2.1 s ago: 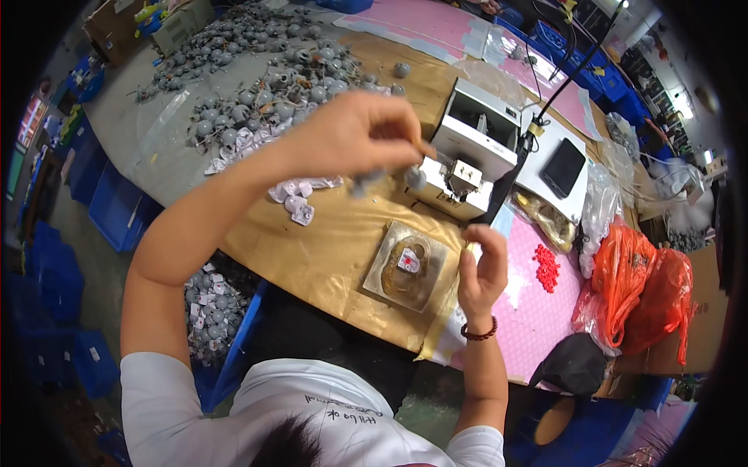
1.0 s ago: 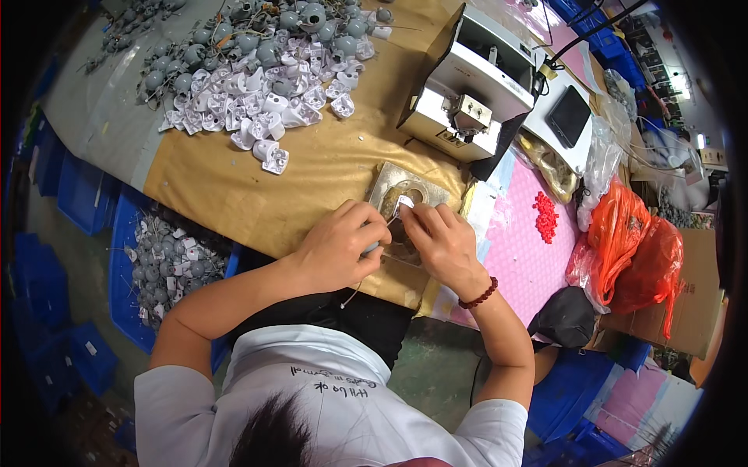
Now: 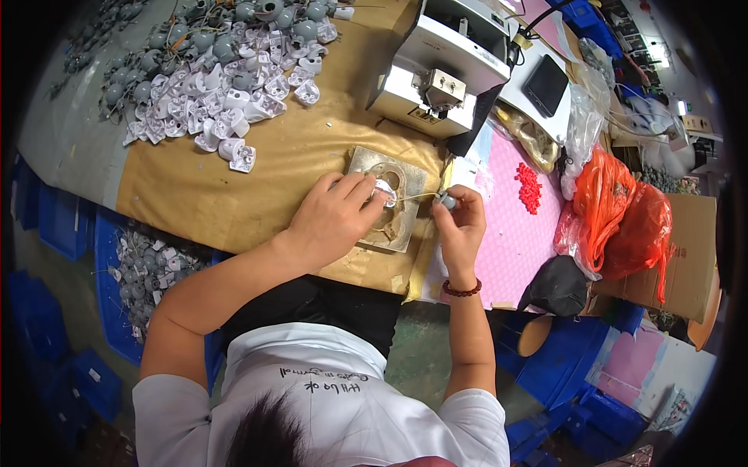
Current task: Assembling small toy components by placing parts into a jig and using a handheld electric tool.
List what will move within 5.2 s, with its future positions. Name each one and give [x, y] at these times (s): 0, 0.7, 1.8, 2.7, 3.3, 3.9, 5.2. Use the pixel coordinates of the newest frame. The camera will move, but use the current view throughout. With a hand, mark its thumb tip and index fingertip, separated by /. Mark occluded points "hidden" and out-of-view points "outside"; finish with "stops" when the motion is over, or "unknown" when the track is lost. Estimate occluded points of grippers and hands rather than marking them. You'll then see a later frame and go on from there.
black electric screwdriver: [477, 119] [477, 119] [584, 114] [519, 134] [528, 169] [643, 112] [523, 163]
grey round toy part with string: [445, 202] [394, 182] [388, 196] [389, 191] stops
left hand: [361, 214]/[380, 193] [359, 214]/[369, 202] [378, 201]/[387, 181] [378, 203]/[382, 183] [375, 201]/[382, 184] [378, 208]/[383, 186] [375, 199]/[381, 183]
right hand: [434, 207]/[445, 192] [383, 193]/[404, 178] [543, 83]/[570, 68] [425, 143]/[474, 89] [419, 169]/[490, 108] [567, 45]/[619, 50] [423, 165]/[468, 103]

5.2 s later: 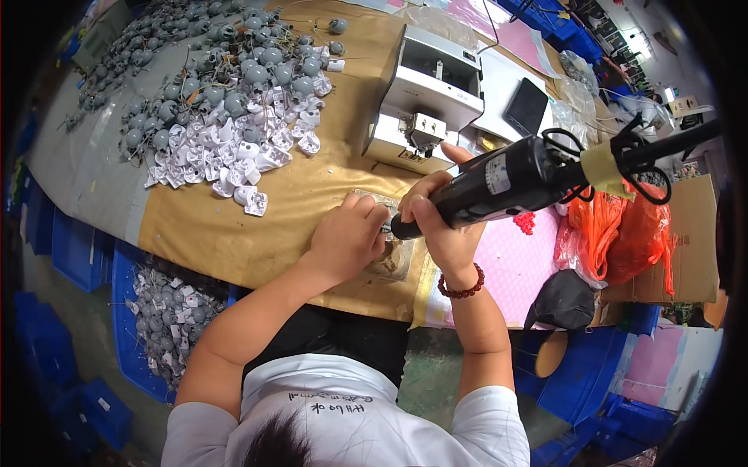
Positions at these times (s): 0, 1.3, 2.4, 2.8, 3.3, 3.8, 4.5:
black electric screwdriver: [491, 187] [469, 144] stops
white plastic toy shell: [256, 204] [256, 204] [256, 204] [264, 208] [379, 242] [379, 227] [380, 227]
left hand: [376, 234]/[381, 220] [378, 241]/[387, 220] [237, 244]/[229, 224] [266, 216]/[259, 202] [373, 246]/[377, 231] [362, 221]/[363, 190] [319, 148]/[311, 144]
right hand: [410, 200]/[444, 142] [453, 192]/[461, 176] [413, 239]/[409, 231] [511, 210]/[513, 205] [495, 205]/[494, 201] [385, 239]/[388, 234] [410, 217]/[422, 191]

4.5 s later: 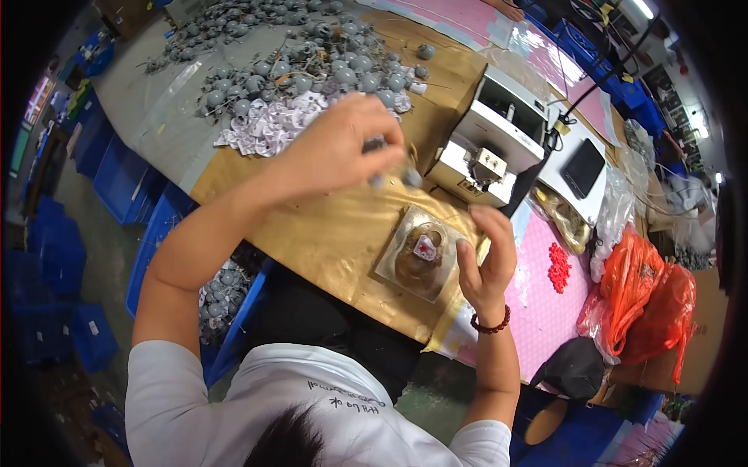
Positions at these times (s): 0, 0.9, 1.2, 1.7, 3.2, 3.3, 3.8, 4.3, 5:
black electric screwdriver: [525, 182] [525, 182] [525, 182] [525, 182] [525, 182] [525, 182] [591, 212] [542, 123] [534, 209]
grey round toy part with string: [374, 147] [395, 264] [395, 260] [482, 279] [436, 238] [435, 239] [434, 239] [435, 240] [430, 245]
left hand: [389, 154]/[382, 149] [403, 273]/[404, 252] [400, 271]/[405, 250] [399, 265]/[421, 248] [420, 252]/[429, 236] stops
right hand: [454, 240]/[470, 217] [431, 264]/[426, 247] [428, 275]/[425, 253] [473, 278]/[471, 261] [433, 246]/[451, 229] [482, 221]/[496, 208] [552, 189]/[599, 182] [499, 129]/[518, 117] [457, 212]/[512, 171]

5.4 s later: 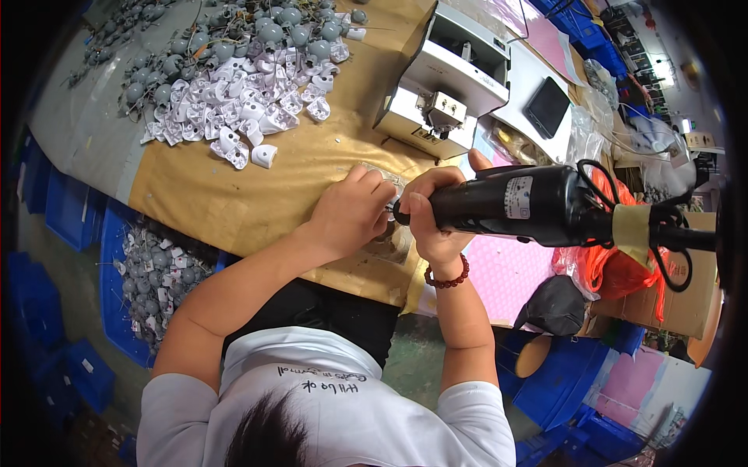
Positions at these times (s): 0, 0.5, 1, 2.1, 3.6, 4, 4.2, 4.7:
black electric screwdriver: [508, 204] [504, 193] [485, 132] stops
grey round toy part with string: [392, 204] [393, 203] [395, 202] [448, 256] hidden hidden hidden hidden
white plastic toy shell: hidden hidden hidden hidden hidden [298, 147] [322, 177] [380, 222]
left hand: [380, 215]/[386, 199] [380, 214]/[386, 197] [380, 216]/[389, 196] [261, 173]/[278, 158] [271, 137]/[286, 122] [292, 152]/[295, 140] [314, 180]/[316, 165] [371, 225]/[377, 204]
right hand: [407, 197]/[474, 145] [410, 195]/[461, 141] [488, 165]/[505, 150] [460, 232]/[455, 228] [573, 161]/[583, 155] [554, 213]/[557, 205] [530, 235]/[533, 231] [512, 221]/[515, 214]

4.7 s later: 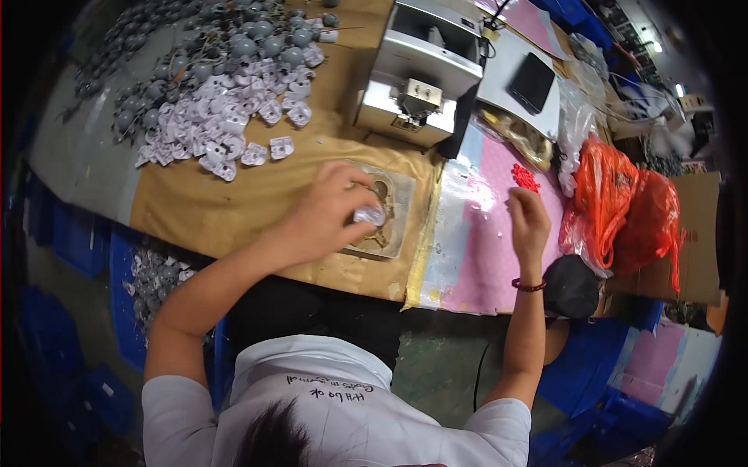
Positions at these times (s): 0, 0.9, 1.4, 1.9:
tangled grey round toy parts: hidden [270, 9] outside [296, 62]
left hand: [361, 220]/[364, 198] [307, 30]/[297, 17] outside [293, 52]/[285, 25]
right hand: [510, 203]/[511, 195] [380, 218]/[378, 209] [392, 200]/[393, 185] [328, 102]/[323, 85]

